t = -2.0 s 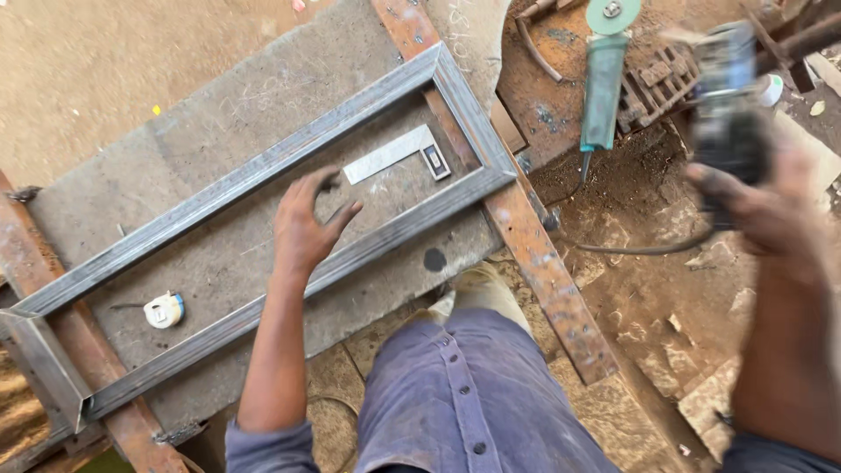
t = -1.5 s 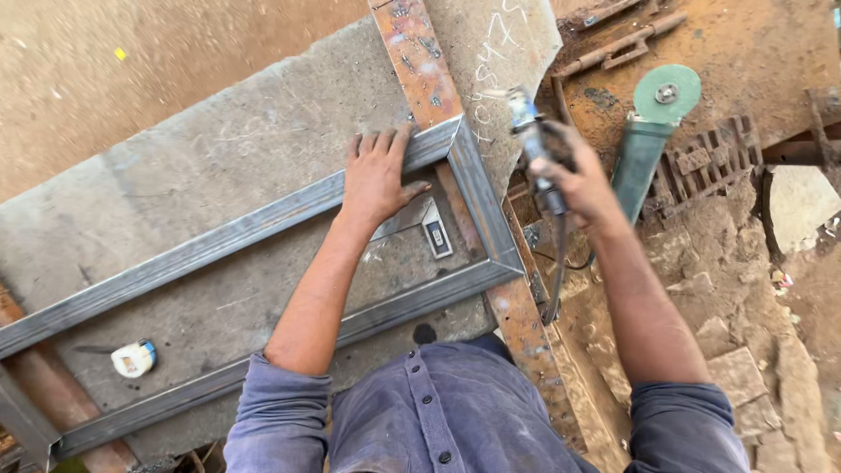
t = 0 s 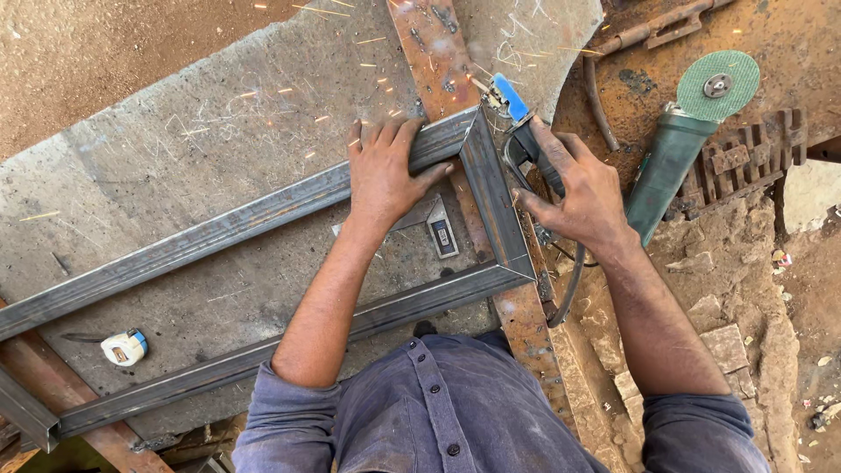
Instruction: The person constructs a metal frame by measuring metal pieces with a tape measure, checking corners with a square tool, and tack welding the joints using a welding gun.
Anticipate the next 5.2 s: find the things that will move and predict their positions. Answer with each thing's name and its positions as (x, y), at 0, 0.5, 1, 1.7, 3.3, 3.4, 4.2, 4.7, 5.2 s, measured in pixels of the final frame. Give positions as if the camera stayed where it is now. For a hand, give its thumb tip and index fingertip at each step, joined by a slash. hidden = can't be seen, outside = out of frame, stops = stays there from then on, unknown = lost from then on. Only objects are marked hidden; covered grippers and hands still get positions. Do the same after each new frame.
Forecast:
blue and black welding electrode holder: (528, 135) (544, 158) (542, 163) (542, 171) (560, 33) (543, 35) hidden hidden hidden
white and blue tape measure: (124, 348) (124, 348) (124, 348) (124, 348) (124, 348) (124, 348) (130, 341) (117, 390) outside
left hand: (451, 170)/(420, 119) (478, 163)/(428, 114) (476, 161)/(429, 112) (477, 155)/(427, 104) (363, 237)/(304, 209) (336, 265)/(279, 243) (170, 357)/(130, 343) (114, 401)/(102, 380) outside
right hand: (519, 198)/(536, 118) (531, 219)/(555, 142) (527, 227)/(550, 152) (526, 223)/(549, 149) (567, 80)/(591, 13) (553, 81)/(573, 24) (368, 290)/(359, 241) (181, 426)/(178, 386) (72, 428)/(78, 420)

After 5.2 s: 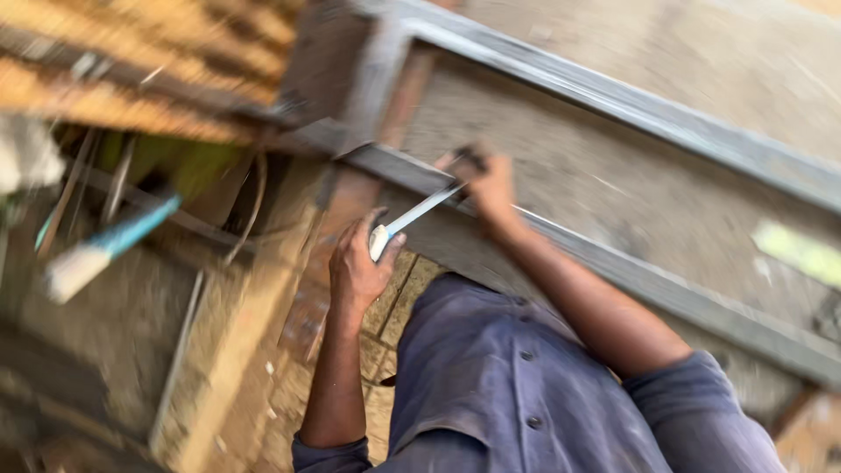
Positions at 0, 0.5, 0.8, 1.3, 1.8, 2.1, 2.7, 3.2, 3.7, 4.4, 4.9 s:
white and blue tape measure: (378, 243) (342, 227) (353, 207) (358, 209) (358, 208) (358, 208) (359, 209) (359, 208) (489, 222) (758, 435) outside
left hand: (401, 236)/(382, 207) (348, 218)/(343, 222) (355, 196)/(347, 203) (361, 199)/(349, 205) (362, 202)/(350, 209) (362, 201)/(350, 208) (363, 202)/(349, 208) (365, 201)/(351, 207) (506, 199)/(499, 199) (787, 368)/(780, 323) (694, 332)/(716, 292)
right hand: (451, 162)/(449, 160) (429, 179)/(447, 119) (439, 213)/(442, 154) (442, 207)/(450, 161) (447, 207)/(456, 163) (446, 207)/(455, 164) (446, 211)/(456, 174) (447, 209)/(458, 173) (526, 263)/(564, 193) (743, 414)/(762, 408) outside/(805, 471)

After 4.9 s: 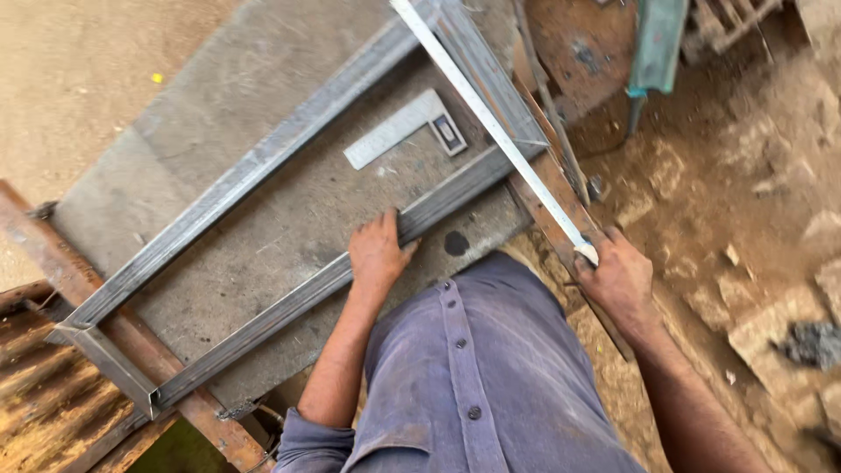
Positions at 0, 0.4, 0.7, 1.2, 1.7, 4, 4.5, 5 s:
white and blue tape measure: (590, 255) (597, 259) (596, 259) (596, 258) (597, 257) (475, 228) stops
left hand: (418, 244)/(390, 210) (415, 242)/(391, 210) (414, 242)/(391, 211) (414, 241)/(393, 215) (416, 240)/(390, 211) (510, 187)/(534, 134) (534, 181)/(546, 136) (523, 142)/(533, 104)

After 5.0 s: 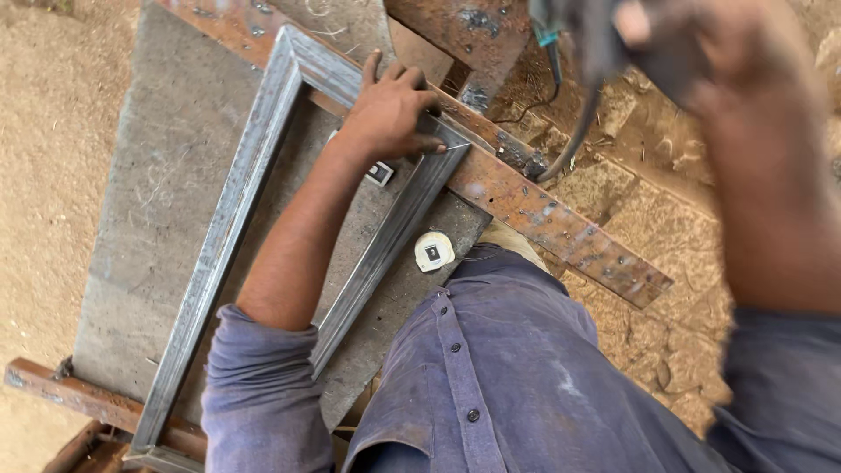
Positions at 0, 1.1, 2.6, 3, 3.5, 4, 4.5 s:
blue and black welding electrode holder: (602, 26) (521, 206) (513, 205) (513, 204) (511, 208) (662, 196) (744, 286)
left hand: (442, 154)/(438, 109) (432, 156)/(431, 106) (435, 153)/(434, 91) (435, 155)/(433, 96) (427, 157)/(435, 90) (425, 156)/(434, 83) (380, 270)/(326, 227)
right hand: (643, 23)/(626, 22) (516, 243)/(534, 210) (511, 235)/(520, 208) (512, 239)/(529, 205) (511, 239)/(523, 208) (637, 230)/(653, 210) (736, 306)/(736, 275)

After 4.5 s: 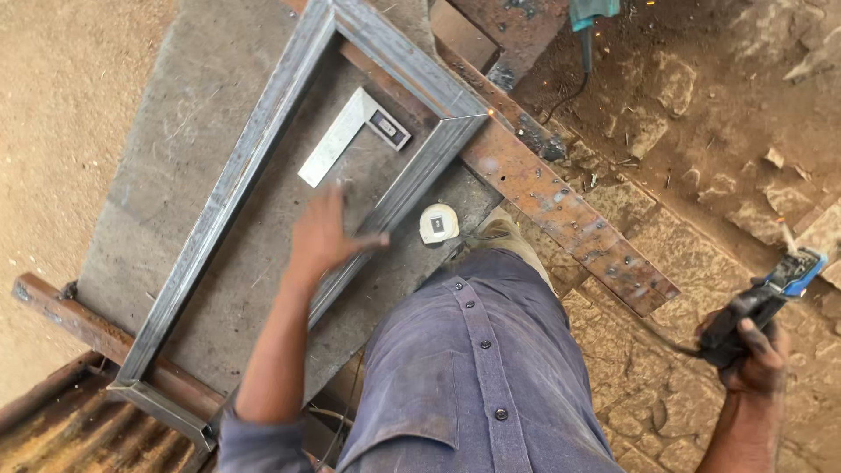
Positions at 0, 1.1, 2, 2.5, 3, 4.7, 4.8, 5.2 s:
blue and black welding electrode holder: (756, 305) (514, 241) (214, 361) (232, 329) (262, 312) hidden hidden hidden
white and blue tape measure: (439, 223) (439, 223) (439, 223) (439, 223) (439, 223) (442, 221) (427, 220) (409, 252)
short mitred steel tube: (164, 411) (164, 411) (164, 411) (157, 410) (162, 389) (153, 411) (146, 425) (140, 431)
left hand: (385, 232)/(339, 183) (362, 279)/(308, 253) outside (175, 434)/(138, 456) (188, 400)/(142, 420) (183, 415)/(163, 427) (180, 427)/(160, 446) (176, 445)/(143, 455)
right hand: (744, 324)/(748, 294) (517, 320)/(495, 243) (240, 355)/(205, 356) (264, 342)/(232, 322) (300, 337)/(268, 313) (443, 215)/(479, 197) (414, 220)/(443, 195) (366, 219)/(397, 201)

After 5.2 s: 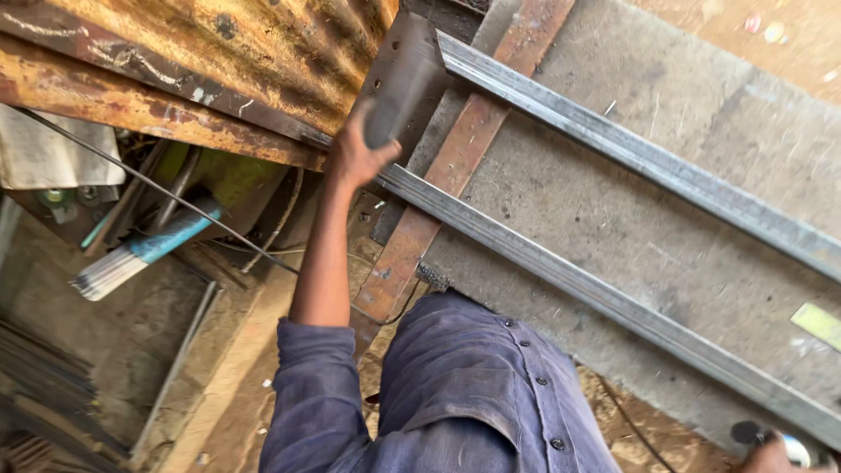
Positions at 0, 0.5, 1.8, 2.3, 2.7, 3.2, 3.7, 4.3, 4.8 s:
white and blue tape measure: (786, 449) (705, 277) (351, 243) (356, 244) (358, 242) (370, 241) (504, 282) stops
short mitred steel tube: (399, 87) (532, 189) (523, 184) (523, 184) (523, 184) (523, 184) (523, 184) (534, 190) (579, 183)
left hand: (399, 147)/(371, 98) (498, 196)/(529, 166) (357, 238)/(353, 238) (356, 238)/(351, 241) (357, 239)/(351, 236) (384, 216)/(356, 209) (512, 297)/(513, 283) (543, 215)/(558, 168) (623, 176)/(604, 187)
right hand: (818, 407)/(823, 424) (762, 267)/(722, 257) (496, 71)/(510, 52) (437, 230)/(435, 175) (437, 221)/(443, 181) (508, 232)/(525, 188) outside outside outside

